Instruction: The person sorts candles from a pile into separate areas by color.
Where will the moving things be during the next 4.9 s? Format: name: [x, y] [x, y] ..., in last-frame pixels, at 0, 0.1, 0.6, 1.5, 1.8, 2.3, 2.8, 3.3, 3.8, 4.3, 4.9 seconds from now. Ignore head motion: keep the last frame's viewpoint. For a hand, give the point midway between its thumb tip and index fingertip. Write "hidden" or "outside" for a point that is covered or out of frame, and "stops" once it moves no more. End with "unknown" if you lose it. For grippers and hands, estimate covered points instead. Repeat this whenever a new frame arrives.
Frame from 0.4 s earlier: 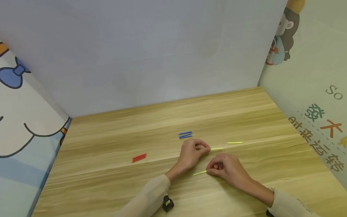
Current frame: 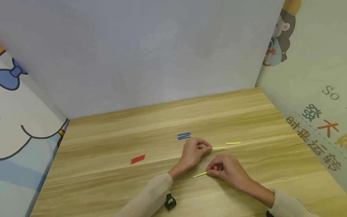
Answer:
thin yellow candle: [218, 148] [219, 148] [222, 146] [230, 145] stops
thin yellow candle: [200, 175] [200, 175] [200, 176] [202, 176] [202, 176] [204, 176] [204, 176] [205, 170] [208, 165] [216, 158] [229, 149]
left hand: [207, 145] [208, 145] [211, 142] [218, 143] [219, 142] [220, 142] [220, 141] [213, 138] [208, 140] [201, 142] [196, 143]
right hand: [203, 169] [203, 169] [203, 169] [205, 169] [205, 169] [207, 170] [208, 169] [207, 165] [211, 161] [219, 155] [231, 147]

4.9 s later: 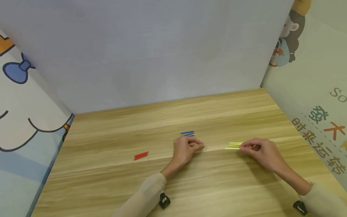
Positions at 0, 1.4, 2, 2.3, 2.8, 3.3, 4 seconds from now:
left hand: [200, 142] [191, 145] [189, 146] [188, 146] [188, 146] [186, 146] [178, 143]
right hand: [235, 146] [239, 143] [239, 144] [239, 143] [240, 143] [240, 143] [238, 139]

